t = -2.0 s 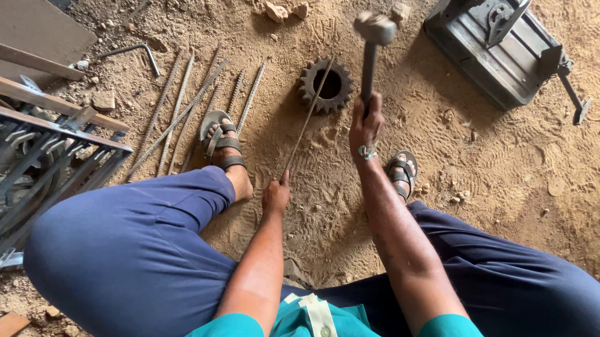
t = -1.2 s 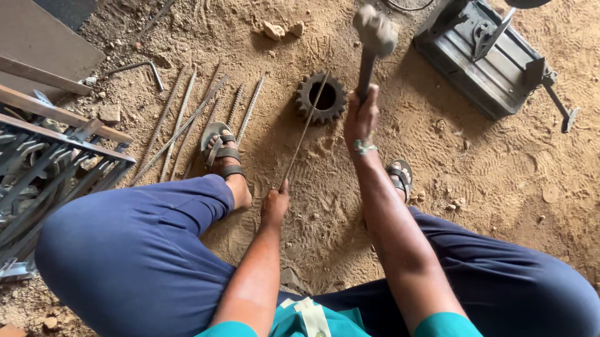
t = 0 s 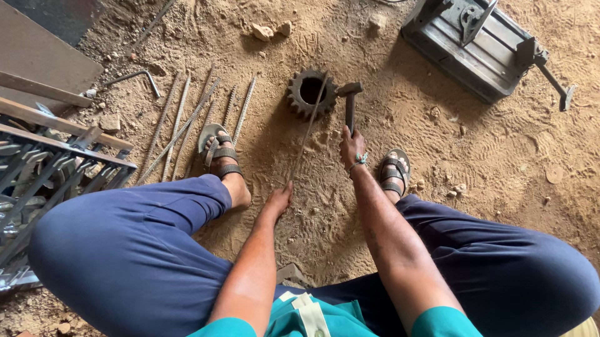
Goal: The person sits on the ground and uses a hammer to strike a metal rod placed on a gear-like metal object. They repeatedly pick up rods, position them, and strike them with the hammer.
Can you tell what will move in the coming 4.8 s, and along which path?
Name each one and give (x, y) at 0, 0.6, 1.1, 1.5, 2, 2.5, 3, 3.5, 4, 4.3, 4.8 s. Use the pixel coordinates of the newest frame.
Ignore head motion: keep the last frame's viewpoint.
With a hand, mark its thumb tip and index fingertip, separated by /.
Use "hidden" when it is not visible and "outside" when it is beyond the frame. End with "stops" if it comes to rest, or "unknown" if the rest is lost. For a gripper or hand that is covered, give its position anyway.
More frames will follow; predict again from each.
metal hammer: (351, 106) (347, 107) (341, 105) (368, 65) (364, 57) (344, 99) (397, 79) (361, 103) (356, 106) (354, 107) (349, 105)
long ribbed metal rod: (306, 139) (306, 140) (305, 145) (306, 145) (306, 144) (307, 151) (317, 124) (311, 124) (312, 147) (308, 145) (301, 152)
left hand: (291, 181)/(291, 201) (292, 186)/(287, 188) (294, 189)/(286, 190) (286, 195)/(287, 197) (287, 190)/(284, 195) (290, 186)/(287, 192) (304, 160)/(310, 173) (304, 153)/(313, 167) (301, 171)/(298, 178) (293, 171)/(296, 186) (286, 178)/(279, 202)
right hand: (346, 127)/(346, 135) (347, 129)/(343, 137) (343, 130)/(346, 133) (358, 98)/(357, 99) (360, 96)/(358, 102) (348, 120)/(344, 129) (385, 102)/(372, 111) (358, 124)/(348, 134) (354, 126)/(346, 137) (353, 128)/(345, 138) (348, 128)/(343, 139)

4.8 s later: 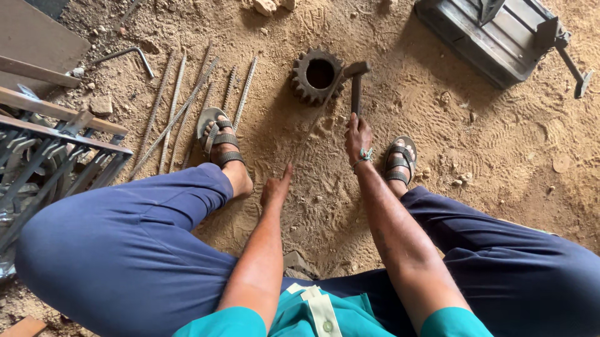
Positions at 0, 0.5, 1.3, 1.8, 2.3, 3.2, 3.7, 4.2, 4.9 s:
metal hammer: (356, 90) (350, 91) (377, 68) (361, 87) (369, 81) (343, 91) (339, 85) (352, 61) (352, 88)
long ribbed metal rod: (305, 139) (299, 140) (300, 140) (304, 139) (306, 132) (288, 124) (289, 126) (283, 132) (295, 118)
left hand: (288, 166)/(281, 190) (282, 165)/(274, 185) (281, 166)/(271, 179) (285, 165)/(277, 187) (289, 167)/(283, 174) (273, 164)/(273, 174) (275, 160)/(276, 180) (273, 156)/(271, 175) (288, 148)/(296, 165)
right hand: (354, 114)/(349, 125) (353, 121)/(354, 124) (376, 102)/(372, 110) (362, 109)/(358, 123) (371, 107)/(360, 121) (350, 114)/(345, 129) (346, 110)/(342, 125) (343, 83)/(338, 89) (354, 109)/(345, 125)

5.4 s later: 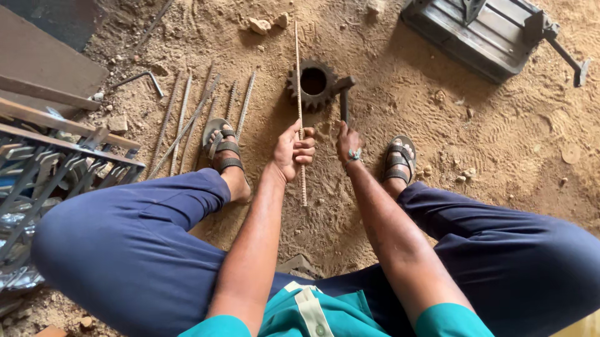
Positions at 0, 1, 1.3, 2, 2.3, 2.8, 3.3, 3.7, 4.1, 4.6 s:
metal hammer: (344, 103) (344, 102) (345, 102) (349, 89) (353, 60) (351, 89) (350, 87) (351, 85) (357, 93) (348, 87)
long ribbed metal rod: (300, 114) (305, 140) (305, 141) (300, 152) stops
left hand: (297, 120)/(310, 134) (291, 171)/(290, 180) (292, 172)/(291, 184) (288, 174)/(288, 192) (286, 173)/(288, 191) (288, 175)/(290, 194) (288, 174)/(286, 181) (287, 180)/(286, 180) (286, 172)/(284, 177) (284, 170)/(285, 178)
right hand: (344, 122)/(340, 138) (345, 123)/(339, 136) (346, 123)/(342, 136) (351, 116)/(355, 124) (355, 95)/(350, 103) (355, 111)/(350, 126) (354, 113)/(350, 127) (350, 107)/(349, 115) (358, 121)/(353, 134) (351, 114)/(348, 125)

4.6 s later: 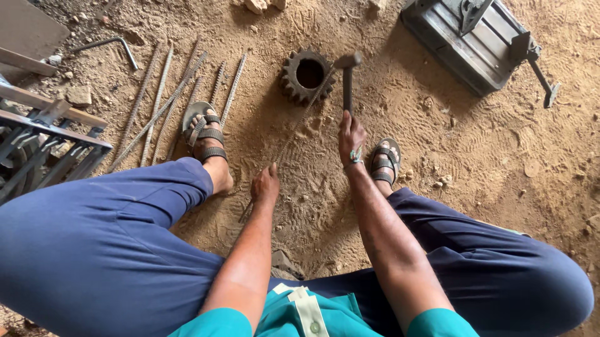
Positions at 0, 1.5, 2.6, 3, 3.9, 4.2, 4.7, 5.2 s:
metal hammer: (348, 84) (365, 95) (356, 80) (358, 75) (357, 86) (351, 91) (347, 95) (337, 88)
long ribbed metal rod: (287, 145) (297, 135) (298, 135) (294, 135) (299, 132) (311, 137) (333, 122) (341, 102)
left hand: (273, 164)/(272, 171) (279, 166)/(277, 175) (284, 163)/(285, 182) (280, 164)/(279, 178) (284, 162)/(280, 170) (304, 148)/(307, 160) (332, 122)/(340, 129) (338, 101)/(348, 108)
right hand: (349, 113)/(342, 123) (360, 112)/(354, 123) (355, 106)/(345, 119) (350, 106)/(348, 108) (354, 108)/(349, 123) (350, 112)/(343, 128) (346, 114)/(338, 131) (336, 112)/(325, 121)

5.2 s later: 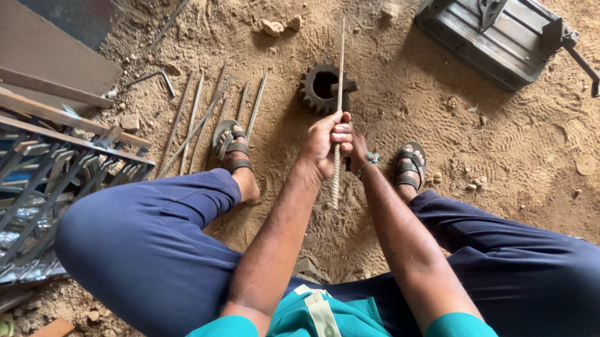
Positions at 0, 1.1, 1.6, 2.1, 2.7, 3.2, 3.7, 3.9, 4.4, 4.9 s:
metal hammer: (346, 101) (355, 117) (381, 248) (363, 260) (403, 239) (402, 239) (406, 232) (400, 231) stops
long ribbed metal rod: (339, 112) (308, 109) (321, 119) (316, 125) (338, 121) (365, 115) (369, 113) (370, 111) stops
left hand: (337, 112)/(347, 117) (308, 111)/(314, 116) (320, 120)/(324, 125) (313, 123)/(318, 129) (339, 111)/(346, 115) (369, 98)/(381, 104) (378, 98)/(384, 106) (382, 97)/(386, 103) (384, 97)/(383, 104) (391, 103)/(382, 112)
right hand: (347, 124)/(338, 134) (378, 132)/(392, 133) (428, 272)/(438, 258) (440, 274)/(446, 268) (446, 274)/(448, 254) (445, 251)/(446, 249) (447, 254)/(444, 246) (439, 247)/(434, 238) stops

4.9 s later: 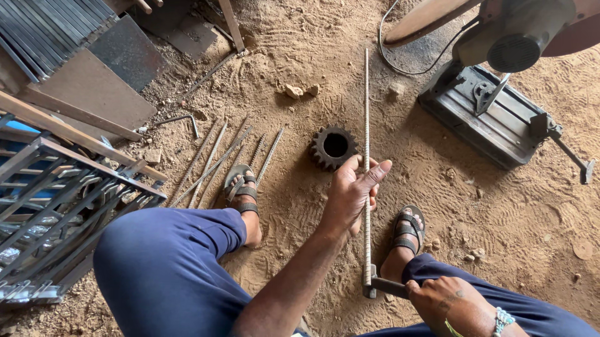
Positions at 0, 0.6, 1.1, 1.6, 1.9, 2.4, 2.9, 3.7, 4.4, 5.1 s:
metal hammer: (389, 286) (388, 286) (388, 284) (387, 284) (387, 284) (386, 282) (389, 280) (391, 271) (388, 127) (390, 137)
long ribbed metal rod: (367, 166) (363, 164) (362, 160) (364, 159) (363, 158) (364, 158) (337, 172) (334, 180) (324, 197) (320, 196)
left hand: (386, 165)/(378, 171) (386, 169)/(370, 171) (375, 167)/(369, 170) (376, 172)/(369, 173) (376, 172)/(368, 171) (373, 172)/(366, 174) (342, 190)/(338, 193) (332, 201)/(335, 206) (308, 226)/(308, 221) (304, 222)/(306, 233)
right hand: (426, 307)/(421, 297) (422, 302)/(419, 294) (422, 302)/(418, 290) (421, 301)/(418, 291) (421, 302)/(418, 291) (420, 301)/(419, 290) (420, 296)/(418, 287) (416, 285)/(421, 279) (380, 162)/(383, 167) (376, 164)/(365, 174)

